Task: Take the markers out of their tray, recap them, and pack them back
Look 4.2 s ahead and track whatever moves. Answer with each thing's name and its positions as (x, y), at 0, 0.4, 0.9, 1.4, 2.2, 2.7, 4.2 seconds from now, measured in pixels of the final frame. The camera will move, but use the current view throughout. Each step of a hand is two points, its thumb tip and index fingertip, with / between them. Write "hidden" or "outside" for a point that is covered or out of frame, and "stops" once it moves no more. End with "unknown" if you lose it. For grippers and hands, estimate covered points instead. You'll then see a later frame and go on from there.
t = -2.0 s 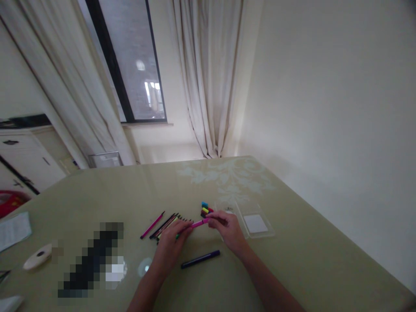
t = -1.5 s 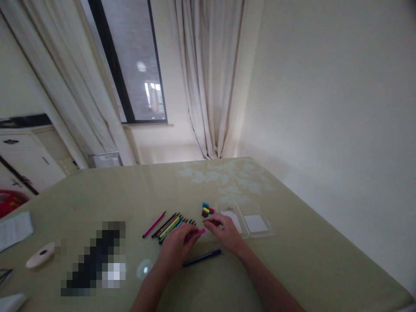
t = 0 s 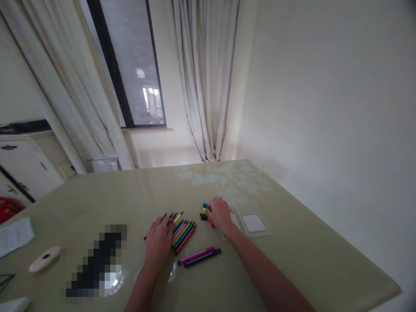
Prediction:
yellow marker: (177, 219) (185, 218) (197, 220) (204, 224) (201, 245) stops
orange marker: (180, 232) (180, 232) (180, 232) (180, 232) (180, 232) (178, 227) (202, 241)
yellow marker cap: (205, 210) (207, 212) (213, 217) (210, 225) (210, 244) stops
orange marker cap: hidden (209, 221) (209, 221) (209, 221) (209, 221) (206, 221) (209, 238)
left hand: (172, 223)/(173, 223) (184, 220)/(185, 220) (193, 226)/(197, 223) (199, 230)/(202, 228) (182, 231)/(183, 234) (173, 230)/(174, 233) (197, 243)/(195, 248)
right hand: (207, 209)/(208, 212) (207, 213)/(208, 213) (214, 218)/(212, 216) (210, 224)/(208, 223) (210, 222)/(210, 221) (209, 224)/(205, 222) (206, 216)/(203, 217)

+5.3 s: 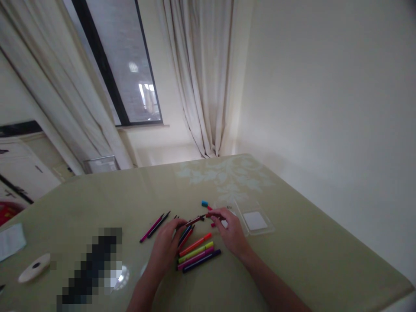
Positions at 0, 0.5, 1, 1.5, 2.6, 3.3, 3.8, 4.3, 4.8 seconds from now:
brown marker: (192, 222) (199, 225) (202, 245) (198, 244) stops
black marker: (159, 224) (159, 224) (159, 224) (161, 223) (198, 228) (193, 263) stops
bright green marker: (179, 234) (179, 234) (179, 234) (179, 234) (179, 234) (179, 234) (181, 223) (189, 225) (194, 226)
brown marker cap: (208, 215) (210, 220) (212, 238) hidden hidden hidden hidden hidden hidden
bright green marker cap: (211, 216) (211, 216) (211, 216) (211, 216) (211, 216) (211, 216) (211, 218) (204, 216) (203, 222)
left hand: (184, 225)/(187, 225) (190, 229)/(192, 228) (200, 246)/(197, 249) (158, 226)/(158, 226) (193, 231)/(194, 230) (179, 230)/(179, 232) (181, 226)/(182, 224) (187, 227)/(189, 226) (190, 228)/(194, 227)

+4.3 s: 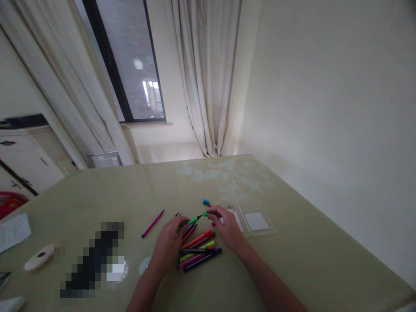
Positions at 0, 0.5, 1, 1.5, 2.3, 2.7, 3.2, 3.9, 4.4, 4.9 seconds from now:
bright green marker: (192, 222) (196, 222) (198, 241) (194, 250) stops
dark teal marker: (169, 224) (169, 224) (169, 224) (169, 224) (178, 216) (192, 223) (195, 224) (196, 241) (195, 244) (195, 244)
light blue marker: (170, 227) (170, 227) (170, 227) (170, 227) (170, 227) (170, 227) (170, 227) (170, 227) (174, 223) (189, 224)
bright green marker cap: (205, 214) (204, 220) (209, 237) (207, 240) hidden hidden hidden hidden hidden hidden
dark teal marker cap: (206, 203) (206, 203) (206, 203) (206, 203) (208, 215) (206, 218) (204, 222) hidden hidden hidden
light blue marker cap: (207, 201) (207, 201) (207, 201) (207, 201) (207, 201) (207, 201) (207, 201) (207, 201) (204, 208) (205, 216)
left hand: (188, 224)/(190, 223) (191, 225)/(195, 225) (200, 243)/(198, 241) (184, 230)/(185, 232) (175, 221)/(177, 219) (189, 225)/(193, 224) (191, 226)/(195, 225) (196, 240)/(195, 240) (176, 223)/(177, 223) (190, 224)/(191, 224)
right hand: (208, 215)/(205, 214) (208, 217)/(204, 218) (206, 215)/(203, 217) (207, 205)/(207, 204) (209, 218)/(207, 215) (209, 219)/(206, 216) (206, 222)/(203, 221) (205, 209)/(203, 208) (205, 209)/(203, 207) (207, 217)/(204, 215)

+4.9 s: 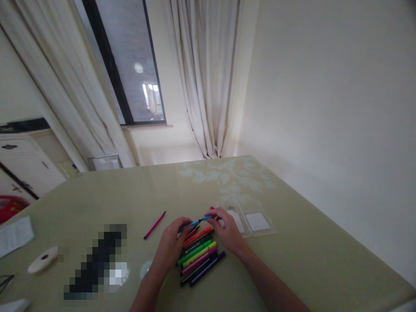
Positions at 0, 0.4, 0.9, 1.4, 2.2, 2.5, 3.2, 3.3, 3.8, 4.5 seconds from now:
light blue marker: (191, 225) (195, 225) (201, 237) (194, 243) stops
red marker: (188, 237) (188, 237) (188, 237) (188, 237) (189, 223) (188, 222) (192, 221) (194, 222) (194, 222) (199, 225)
light blue marker cap: (207, 218) (206, 223) (209, 234) hidden hidden hidden hidden hidden hidden hidden
red marker cap: (213, 208) (213, 208) (213, 208) (213, 208) (216, 211) (213, 217) (212, 217) (211, 216) (215, 212) (207, 222)
left hand: (191, 226)/(193, 226) (194, 228)/(196, 228) (198, 239)/(197, 240) (188, 231)/(188, 235) (190, 222)/(191, 222) (189, 222)/(191, 222) (191, 223)/(193, 221) (192, 224)/(195, 222) (193, 224)/(196, 223) (196, 227)/(199, 226)
right hand: (208, 219)/(205, 217) (206, 222)/(204, 221) (217, 212)/(216, 213) (214, 208)/(212, 210) (214, 211)/(212, 213) (207, 223)/(209, 223) (211, 221)/(209, 220) (212, 218)/(210, 217) (215, 213)/(210, 211) (207, 224)/(207, 221)

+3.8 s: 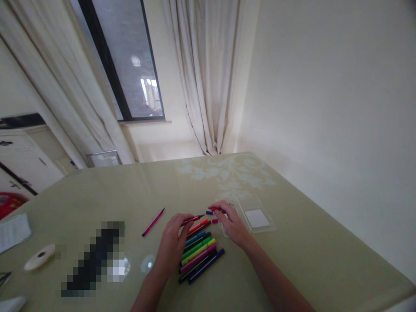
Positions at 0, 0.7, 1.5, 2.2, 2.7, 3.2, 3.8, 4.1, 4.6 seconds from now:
red marker: (192, 219) (198, 222) (189, 235) stops
dark blue marker: hidden hidden (182, 222) (189, 220) (195, 221) (189, 223) (190, 236) stops
pink marker: (153, 222) (153, 222) (153, 222) (153, 222) (153, 222) (153, 222) (168, 215) (191, 219) (196, 221)
red marker cap: (214, 209) (206, 219) hidden hidden hidden hidden hidden hidden hidden
dark blue marker cap: (209, 212) (209, 212) (208, 213) (205, 214) (203, 218) (199, 218) hidden hidden hidden
pink marker cap: (214, 221) (214, 221) (214, 221) (214, 221) (214, 221) (214, 221) (210, 210) (209, 212) (204, 217)
left hand: (192, 221)/(195, 219) (195, 224)/(198, 222) (178, 222)/(179, 223) (186, 221)/(188, 221) (189, 222)/(192, 222) (188, 224)/(189, 224) (169, 216)/(171, 216) (188, 220)/(191, 220) (194, 224)/(198, 223)
right hand: (214, 210)/(209, 208) (206, 221)/(206, 217) (212, 212)/(209, 214) (208, 214)/(205, 213) (208, 216)/(204, 217) (212, 214)/(209, 212) (211, 210)/(208, 211) (209, 212)/(206, 212) (207, 217)/(205, 218)

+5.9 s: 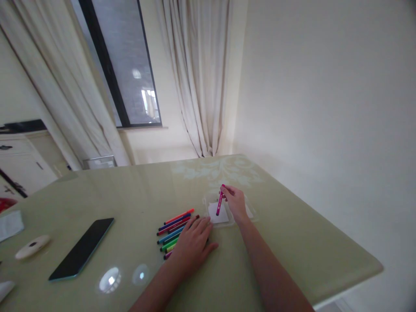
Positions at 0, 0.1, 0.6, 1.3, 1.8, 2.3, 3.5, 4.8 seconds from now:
dark purple marker: (190, 248) (190, 248) (190, 248) (190, 248) (186, 250) (195, 225) (208, 213) (212, 222)
pink marker: (220, 201) (218, 204) (206, 221) stops
left hand: (216, 245)/(217, 226) (212, 243)/(213, 231) (208, 240)/(210, 229) (203, 244)/(203, 235) (200, 235)/(199, 235) (187, 210)/(188, 205) (197, 221)/(197, 214) (207, 240)/(215, 236)
right hand: (221, 186)/(220, 187) (217, 189)/(216, 191) (204, 204)/(203, 206) (208, 211)/(208, 211) (208, 208)/(209, 209) (191, 215)/(193, 215) (207, 211)/(206, 204) (212, 218)/(213, 222)

